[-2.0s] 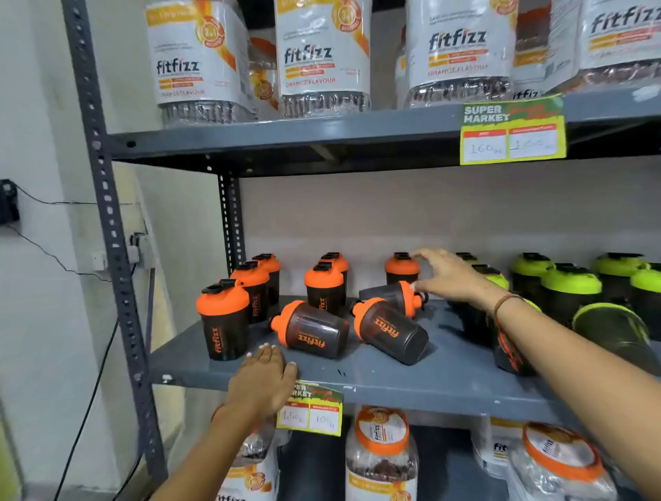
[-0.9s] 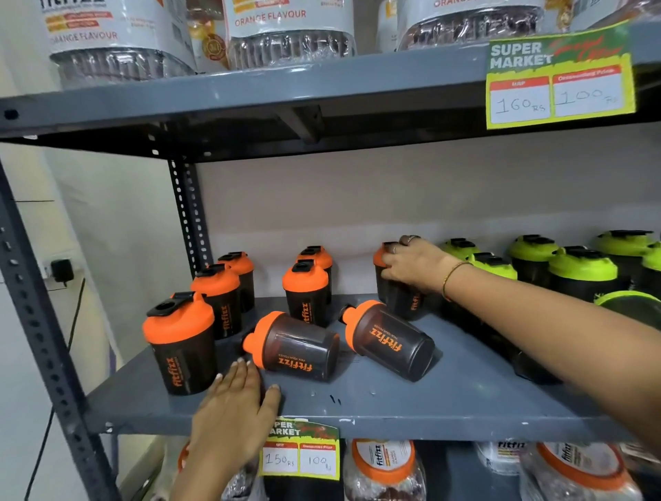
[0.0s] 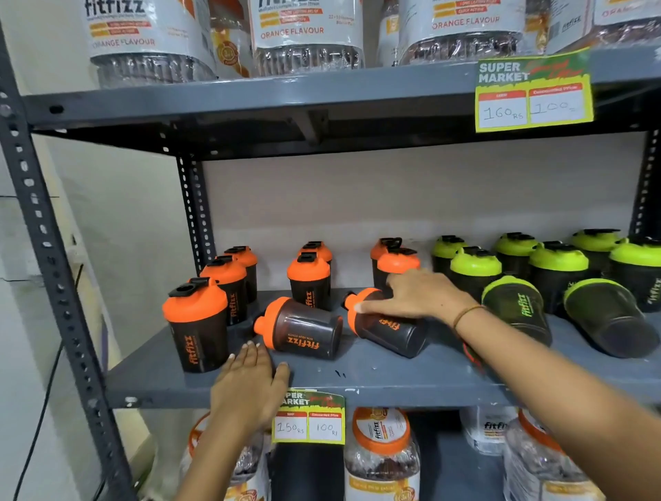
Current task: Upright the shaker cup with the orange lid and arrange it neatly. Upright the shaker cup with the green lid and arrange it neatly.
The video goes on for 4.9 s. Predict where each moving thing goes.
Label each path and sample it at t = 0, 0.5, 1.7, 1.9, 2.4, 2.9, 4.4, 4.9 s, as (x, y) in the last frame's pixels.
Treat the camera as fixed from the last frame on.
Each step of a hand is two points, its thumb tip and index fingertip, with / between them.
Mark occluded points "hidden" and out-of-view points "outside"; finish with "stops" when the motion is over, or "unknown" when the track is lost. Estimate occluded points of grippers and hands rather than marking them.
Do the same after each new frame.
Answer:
orange-lid shaker cup: (386, 324) (408, 290) (411, 309) stops
orange-lid shaker cup: (299, 327) (299, 327) (297, 327) (299, 304) (301, 317) stops
green-lid shaker cup: (516, 309) (516, 309) (516, 309) (516, 309) (516, 309) (516, 309) (505, 309) (501, 308)
left hand: (282, 359)/(260, 339) (282, 359)/(260, 340) (282, 362)/(259, 341) (280, 362)/(258, 342) (281, 362)/(258, 342) (273, 352)/(250, 322) (497, 358)/(470, 329) (492, 357)/(469, 329)
right hand: (356, 309)/(394, 301) (386, 284)/(406, 272) (283, 350)/(303, 317) (282, 316)/(298, 292) (284, 336)/(306, 297) (347, 313)/(358, 281) (497, 324)/(520, 270) (586, 284)/(608, 274)

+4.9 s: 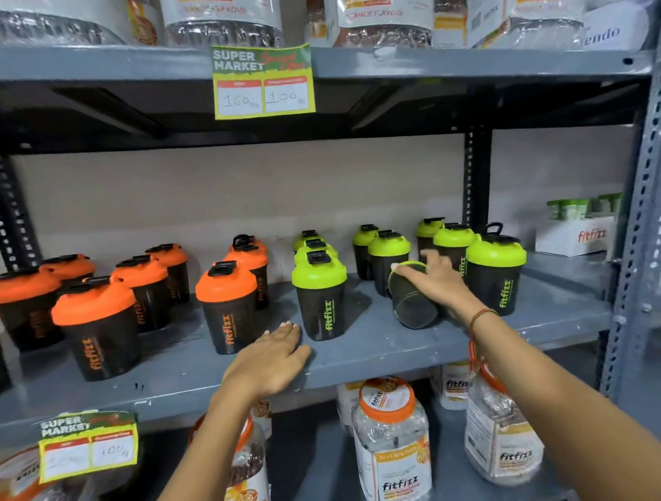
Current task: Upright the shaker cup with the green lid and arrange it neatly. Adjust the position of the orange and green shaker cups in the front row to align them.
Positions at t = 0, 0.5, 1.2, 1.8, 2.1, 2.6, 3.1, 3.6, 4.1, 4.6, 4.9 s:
green-lid shaker cup: (415, 295) (410, 273) (409, 285) (412, 287) (417, 288) stops
left hand: (306, 344)/(298, 320) (307, 344)/(298, 319) (326, 349)/(297, 312) (343, 333)/(321, 314) (339, 336)/(321, 313) (330, 330)/(295, 300) (115, 351)/(18, 312) (92, 364)/(98, 337) (89, 362)/(100, 331) (88, 251)/(90, 239) (134, 279)/(136, 268)
right hand: (392, 266)/(419, 256) (391, 279)/(417, 222) (409, 280)/(454, 237) (409, 312)/(414, 271) (415, 311)/(419, 265) (417, 280)/(445, 243) (204, 328)/(259, 257) (199, 337)/(245, 292) (199, 343)/(234, 294) (233, 209)/(229, 194) (228, 262)/(240, 237)

